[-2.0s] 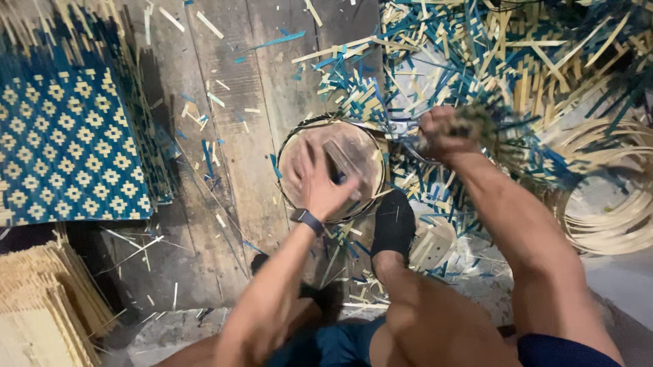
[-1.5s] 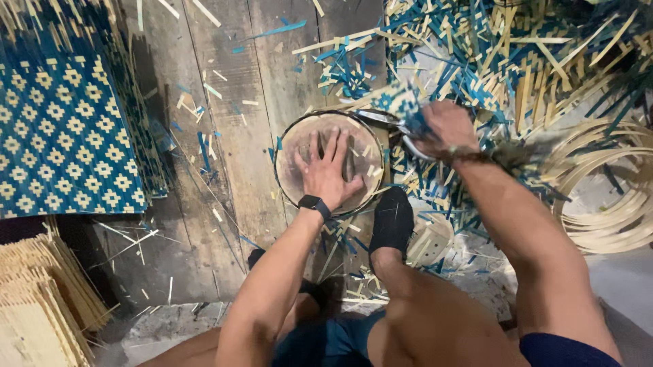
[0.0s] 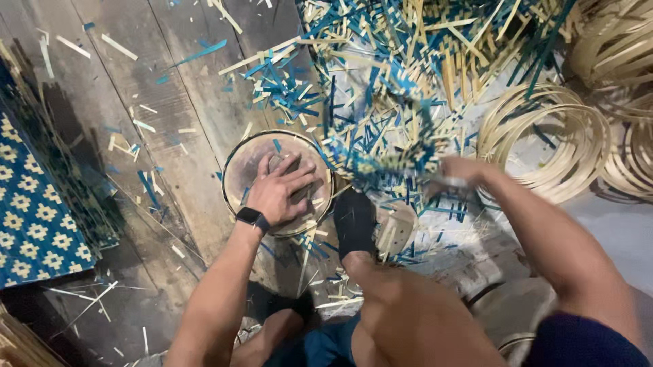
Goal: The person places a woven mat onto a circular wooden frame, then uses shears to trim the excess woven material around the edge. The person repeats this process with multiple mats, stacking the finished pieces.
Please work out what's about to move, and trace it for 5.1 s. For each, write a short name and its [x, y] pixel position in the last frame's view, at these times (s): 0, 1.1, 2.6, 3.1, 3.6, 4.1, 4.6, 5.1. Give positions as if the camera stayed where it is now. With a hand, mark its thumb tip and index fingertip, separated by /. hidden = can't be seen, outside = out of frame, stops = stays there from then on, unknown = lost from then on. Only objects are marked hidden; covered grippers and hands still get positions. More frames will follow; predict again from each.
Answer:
metal shears: [434, 181] [420, 119] stops
round wooden mold: [278, 183] [293, 185] [291, 168] [312, 174] [374, 170] [371, 179] [275, 153] [280, 157]
round blue patterned woven tray: [278, 185] [293, 186] [291, 170] [304, 161] [272, 163] outside stops
blue and cream woven mat: [31, 204] [31, 204] [31, 204] [31, 204] [31, 204] [31, 204] [31, 204] outside
left hand: [305, 205]/[318, 178] [304, 132]/[289, 129] [284, 222]/[286, 225] [279, 219]/[263, 216] [213, 197]/[228, 184] [269, 152]/[269, 150] [112, 175]/[71, 172] [13, 233]/outside
right hand: [429, 196]/[440, 196] [334, 173]/[340, 171] [342, 170]/[348, 168] [328, 163]/[324, 155] [408, 157]/[376, 141] [413, 161]/[378, 147] [334, 166]/[329, 164] [350, 170]/[339, 173]

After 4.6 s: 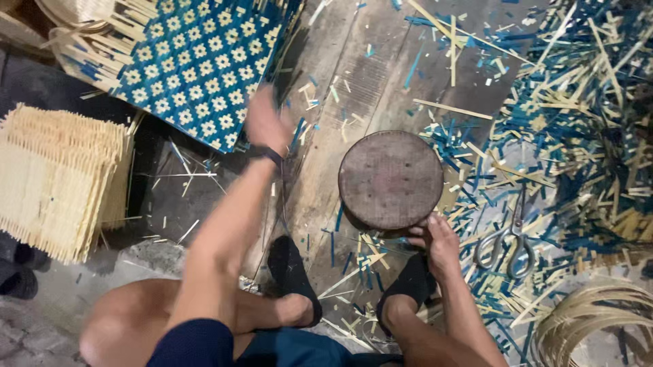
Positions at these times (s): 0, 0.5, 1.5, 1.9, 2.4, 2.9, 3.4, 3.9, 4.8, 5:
blue and cream woven mat: [194, 66] [215, 51] [366, 161] [369, 147] [393, 176] stops
thin bamboo hoop: hidden hidden hidden [638, 353] outside outside outside [422, 281] [403, 210] [395, 183]
left hand: [286, 112]/[269, 92] [246, 102]/[246, 80] [337, 168]/[327, 166] [331, 151]/[316, 137] [374, 148]/[365, 119] [451, 250]/[469, 215] [402, 208]/[392, 279] [378, 169]/[370, 208] [331, 130]/[313, 161] [325, 131]/[328, 148]
right hand: [430, 220]/[422, 216] [441, 231]/[425, 228] [538, 272]/[553, 270] [581, 360]/[587, 359] outside outside [372, 350]/[397, 352] [498, 235]/[513, 208] [547, 202]/[523, 238] [478, 208]/[478, 201]

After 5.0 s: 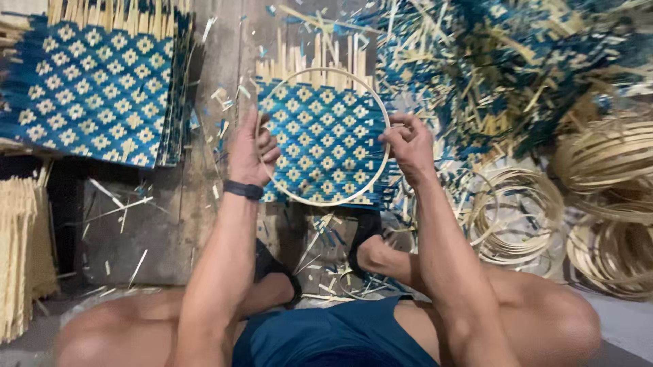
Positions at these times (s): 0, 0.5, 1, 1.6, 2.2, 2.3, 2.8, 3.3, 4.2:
blue and cream woven mat: [321, 143] [321, 143] [321, 143] [321, 143] [321, 143] [326, 121] [329, 118] [330, 121] [331, 132]
thin bamboo hoop: [323, 137] [324, 136] [322, 131] [322, 136] [324, 126] [328, 124] [329, 121] [330, 123] [333, 134]
left hand: [251, 113]/[260, 126] [279, 139]/[273, 131] [278, 141]/[274, 128] [278, 137]/[273, 135] [304, 99]/[302, 90] [319, 89]/[318, 84] [316, 84]/[314, 82] [324, 77]/[320, 83] [308, 81]/[306, 85]
right hand: [388, 133]/[387, 129] [366, 136]/[368, 125] [368, 129]/[370, 125] [366, 130]/[368, 129] [310, 170]/[314, 136] [300, 171]/[303, 137] [300, 168]/[301, 145] [340, 85]/[339, 81] [321, 90]/[324, 90]

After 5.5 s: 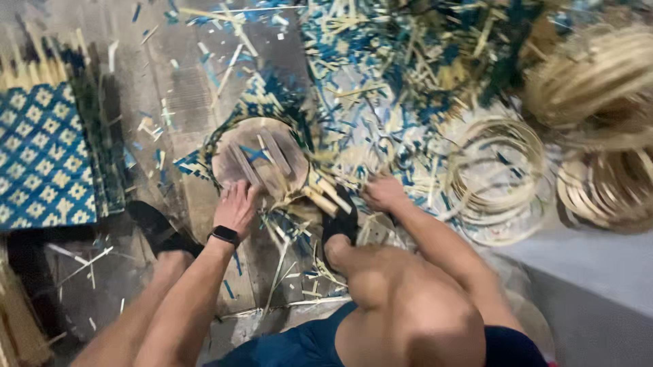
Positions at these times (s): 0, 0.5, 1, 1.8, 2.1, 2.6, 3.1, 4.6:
metal shears: hidden [396, 136] [377, 178] [343, 141] [342, 133] [351, 129] [341, 114] [316, 121]
round wooden mold: [260, 158] [271, 151] [265, 135] [274, 142] [277, 141] [280, 147] [282, 148] [268, 154]
blue and cream woven mat: [260, 153] [278, 151] [277, 142] [285, 149] [286, 148] [287, 156] [285, 158] [271, 164]
bunch of woven mat trimmings: hidden hidden hidden hidden hidden [355, 121] [365, 132] [323, 156]
left hand: [252, 204]/[255, 183] [297, 140]/[246, 138] [295, 138]/[245, 113] [300, 156]/[256, 122] [301, 157]/[261, 120] [297, 169]/[272, 119] [287, 176]/[284, 127] [299, 171]/[273, 139]
right hand: [370, 195]/[372, 188] [393, 167]/[413, 152] [382, 193]/[392, 185] [348, 157]/[364, 153] [346, 144]/[359, 132] [348, 123]/[346, 123] [355, 123]/[357, 112] [334, 127]/[343, 116]

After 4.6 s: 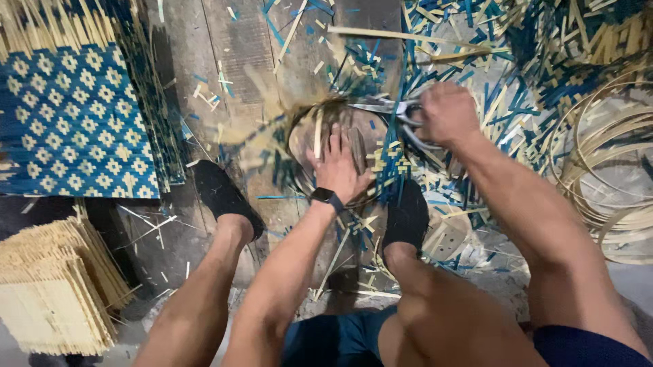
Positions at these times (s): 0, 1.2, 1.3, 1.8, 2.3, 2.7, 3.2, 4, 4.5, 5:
metal shears: [396, 109] hidden hidden hidden [415, 105] [404, 106] [434, 127] [478, 157] [479, 99] [455, 124]
round wooden mold: [335, 151] [329, 155] [332, 155] [333, 154] [338, 151] [339, 156] [339, 156] [339, 149] [342, 158] [350, 172]
blue and cream woven mat: [335, 151] [329, 155] [332, 155] [333, 154] [338, 151] [339, 156] [339, 156] [339, 149] [342, 158] [351, 172]
thin bamboo hoop: hidden hidden hidden [333, 154] [338, 151] [339, 156] [339, 156] [339, 149] [342, 158] [351, 172]
bunch of woven mat trimmings: [400, 153] [380, 96] [385, 101] [402, 119] [418, 104] [422, 102] [413, 87] [447, 62] hidden hidden
left hand: [370, 172]/[342, 132] [372, 164]/[333, 125] [370, 163]/[333, 123] [364, 182]/[353, 130] [344, 191]/[369, 150] [340, 188]/[368, 164] [352, 186]/[368, 168] [333, 129]/[329, 128] [329, 33]/[318, 42] [364, 115]/[352, 115]
right hand: [419, 118]/[433, 102] [411, 113]/[418, 104] [413, 111]/[413, 112] [431, 115]/[441, 102] [445, 118]/[444, 111] [438, 109]/[442, 110] [431, 106]/[433, 98] [487, 156]/[493, 154] [480, 117]/[496, 112] [389, 162]/[397, 159]

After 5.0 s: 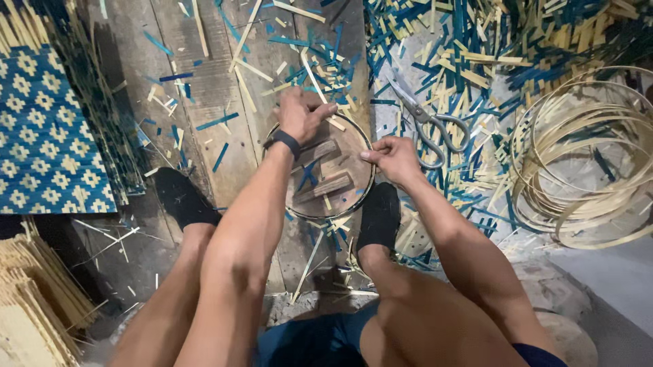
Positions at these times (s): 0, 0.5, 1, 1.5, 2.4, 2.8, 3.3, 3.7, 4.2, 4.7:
round wooden mold: [321, 166] [325, 163] [325, 161] [322, 137] [343, 157] [391, 137] [383, 138] [306, 135] [309, 127] [309, 127]
blue and cream woven mat: [321, 166] [323, 165] [319, 165] [305, 149] [142, 321] [203, 226] hidden hidden hidden hidden
thin bamboo hoop: [321, 166] [323, 165] [319, 165] [305, 149] [148, 323] [203, 226] hidden hidden hidden hidden
blue and cream woven mat: [46, 133] [46, 133] [46, 133] [46, 133] [46, 133] [46, 133] [46, 133] [46, 133] [33, 126] [49, 137]
left hand: [334, 107]/[323, 107] [314, 113]/[308, 106] [275, 146]/[269, 153] [292, 173]/[288, 172] [312, 180]/[293, 152] [256, 155]/[256, 145] [287, 99]/[302, 110] [242, 128]/[229, 116] [117, 166]/[85, 162] [109, 195]/[106, 191]
right hand: [362, 154]/[370, 151] [368, 162]/[380, 156] [372, 167]/[382, 159] [379, 145]/[382, 142] [366, 130]/[341, 127] [435, 117]/[400, 111] [433, 124]/[398, 117] [366, 143]/[355, 137] [395, 154]/[409, 134] [369, 178]/[376, 162]

